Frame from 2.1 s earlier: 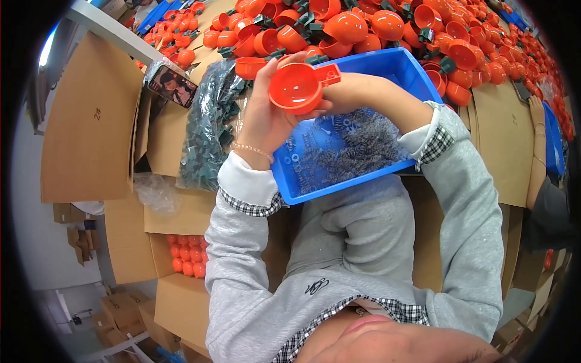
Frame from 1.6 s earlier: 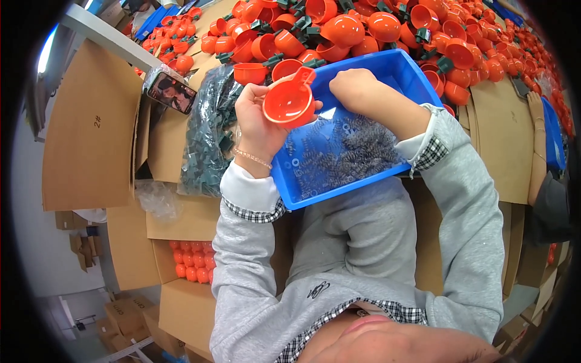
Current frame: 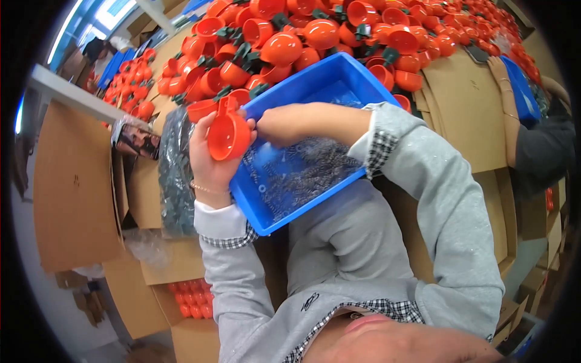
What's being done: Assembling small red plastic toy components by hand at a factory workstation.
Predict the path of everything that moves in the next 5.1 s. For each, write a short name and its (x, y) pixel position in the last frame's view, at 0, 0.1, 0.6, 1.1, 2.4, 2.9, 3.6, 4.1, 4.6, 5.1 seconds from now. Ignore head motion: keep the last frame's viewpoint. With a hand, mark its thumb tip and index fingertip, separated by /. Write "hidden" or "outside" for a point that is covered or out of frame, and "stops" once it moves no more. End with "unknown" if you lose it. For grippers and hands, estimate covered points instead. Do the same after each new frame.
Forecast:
red plastic cup: (228, 133) (230, 136) (246, 132) (248, 133) (247, 134) (251, 134) (250, 136) (252, 135) (248, 146) (245, 133)
left hand: (207, 116)/(231, 107) (210, 115)/(233, 106) (226, 112)/(239, 103) (229, 112)/(240, 105) (238, 114)/(237, 108) (242, 115)/(237, 108) (230, 112)/(240, 107) (232, 114)/(240, 106) (243, 115)/(244, 113) (225, 114)/(234, 102)
right hand: (276, 142)/(274, 142) (284, 135)/(279, 134) (274, 102)/(271, 98) (247, 93)/(242, 89) (283, 134)/(279, 136) (254, 108)/(253, 103) (246, 107)/(245, 102) (246, 107)/(246, 102) (301, 106)/(300, 103) (247, 103)/(234, 98)

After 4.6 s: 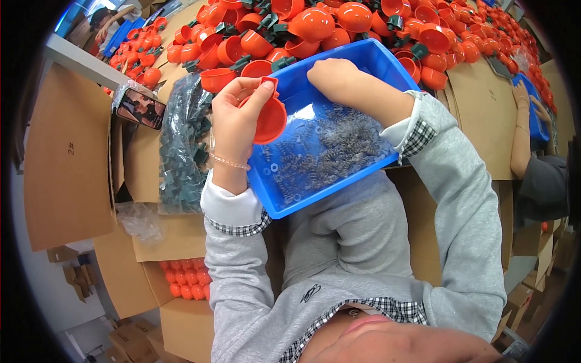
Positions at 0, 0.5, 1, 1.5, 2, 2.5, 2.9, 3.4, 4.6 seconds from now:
red plastic cup: (269, 118) (266, 104) (216, 126) (171, 238) (218, 241) (214, 251) (202, 210) (267, 101) (266, 109)
dark green plastic clip: hidden hidden hidden hidden hidden hidden hidden (290, 46) (286, 69)
left hand: (268, 84)/(269, 82) (247, 81)/(259, 70) (193, 111)/(215, 88) (145, 230)/(159, 201) (203, 225)/(223, 208) (196, 236)/(216, 213) (177, 196)/(198, 168) (247, 79)/(269, 69) (242, 86)/(268, 80)
right hand: (325, 85)/(323, 83) (276, 71)/(263, 64) (238, 79)/(228, 68) (236, 164)/(231, 160) (233, 142)/(230, 136) (233, 159)/(228, 145) (206, 148)/(202, 144) (283, 54)/(276, 50) (300, 82)/(274, 67)

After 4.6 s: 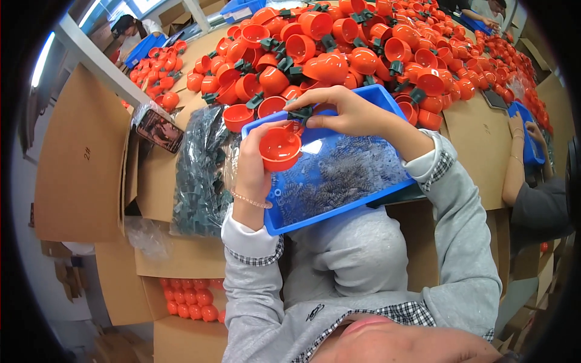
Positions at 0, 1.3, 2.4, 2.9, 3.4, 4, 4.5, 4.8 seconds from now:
red plastic cup: (280, 147) (279, 152) (270, 130) (273, 127) outside hidden hidden hidden
dark green plastic clip: (300, 113) (305, 128) (286, 107) (293, 108) (389, 6) hidden hidden hidden
left hand: (260, 125)/(283, 121) (262, 127)/(285, 130) (265, 107)/(270, 102) (267, 107)/(272, 101) (167, 216)/(172, 210) (210, 275)/(195, 283) (205, 270)/(189, 279) (196, 272)/(187, 276)
right hand: (311, 126)/(290, 111) (306, 144)/(288, 129) (288, 115)/(275, 109) (294, 115)/(281, 102) (365, 21)/(370, 16) (293, 147)/(290, 143) (296, 164)/(295, 159) (296, 159)/(295, 155)

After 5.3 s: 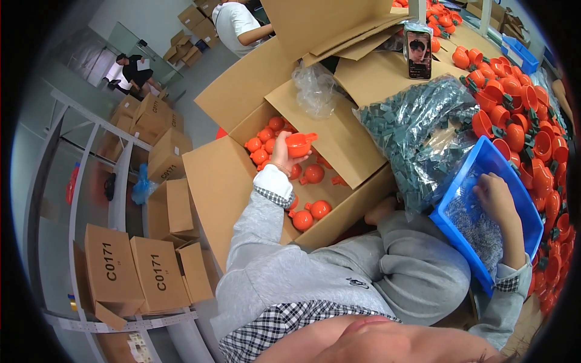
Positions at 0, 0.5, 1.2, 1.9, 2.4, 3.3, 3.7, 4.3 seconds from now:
red plastic cup: (299, 144) (457, 152) (489, 175) (488, 167) (491, 183) stops
left hand: (289, 131)/(303, 134) (455, 119)/(477, 141) (494, 162)/(498, 171) (490, 141)/(498, 148) (500, 159)/(505, 169) (500, 158)/(505, 167) unknown
right hand: (480, 190)/(482, 188) (479, 203)/(482, 196) (481, 200)/(474, 185) (484, 188)/(482, 181) (520, 176)/(520, 174) (515, 177)/(515, 168) (516, 176)/(516, 172) (515, 177)/(517, 173)

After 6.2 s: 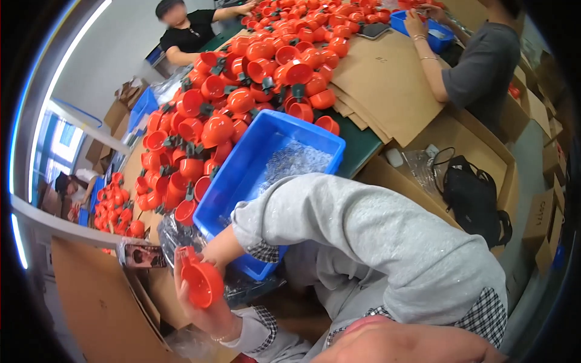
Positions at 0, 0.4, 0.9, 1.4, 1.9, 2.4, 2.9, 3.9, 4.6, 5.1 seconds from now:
red plastic cup: (202, 281) (202, 268) (216, 203) (222, 208) (220, 205) (222, 202) (224, 199) (214, 199) (208, 212) (224, 209)
dark green plastic clip: hidden hidden (236, 178) (240, 179) (234, 176) (217, 161) (226, 162) (227, 175) (218, 189) (213, 162)
left hand: (178, 286)/(177, 254) (176, 268)/(176, 237) (192, 200)/(202, 180) (197, 202)/(210, 184) (199, 201)/(208, 184) (198, 199)/(208, 182) (202, 191)/(212, 177) (192, 200)/(201, 180) (188, 211)/(199, 191) (198, 202)/(216, 188)
right hand: (221, 281)/(216, 277) (209, 269)/(205, 266) (229, 181)/(221, 180) (246, 190)/(238, 181) (238, 187)/(233, 177) (219, 168)/(213, 165) (225, 150)/(213, 147) (219, 173)/(209, 162) (217, 182)/(215, 180) (215, 160)/(202, 156)

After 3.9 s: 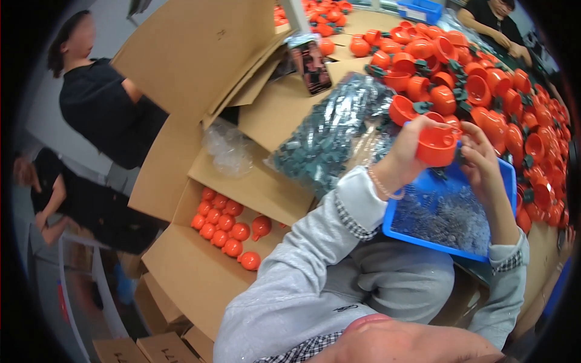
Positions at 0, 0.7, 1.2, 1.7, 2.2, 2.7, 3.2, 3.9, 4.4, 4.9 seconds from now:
red plastic cup: (437, 145) (420, 141) (432, 160) (434, 163) (432, 162) (427, 162) (430, 156) (440, 151) (505, 72) hidden
dark green plastic clip: (461, 152) (452, 150) (471, 135) (464, 150) (458, 154) (453, 158) (457, 156) (464, 155) (515, 100) hidden
left hand: (428, 119)/(450, 125) (414, 117)/(435, 123) (432, 128)/(447, 144) (434, 128)/(447, 147) (430, 129)/(442, 143) (430, 138)/(436, 144) (427, 128)/(442, 141) (451, 145)/(445, 140) (378, 135)/(372, 107) (224, 215)/(219, 214)
right hand: (465, 146)/(462, 125) (461, 148)/(456, 142) (474, 137)/(470, 119) (468, 150)/(459, 140) (461, 152)/(452, 141) (460, 154)/(448, 148) (455, 166)/(450, 150) (457, 163)/(456, 146) (506, 108)/(512, 92) (438, 173)/(433, 166)

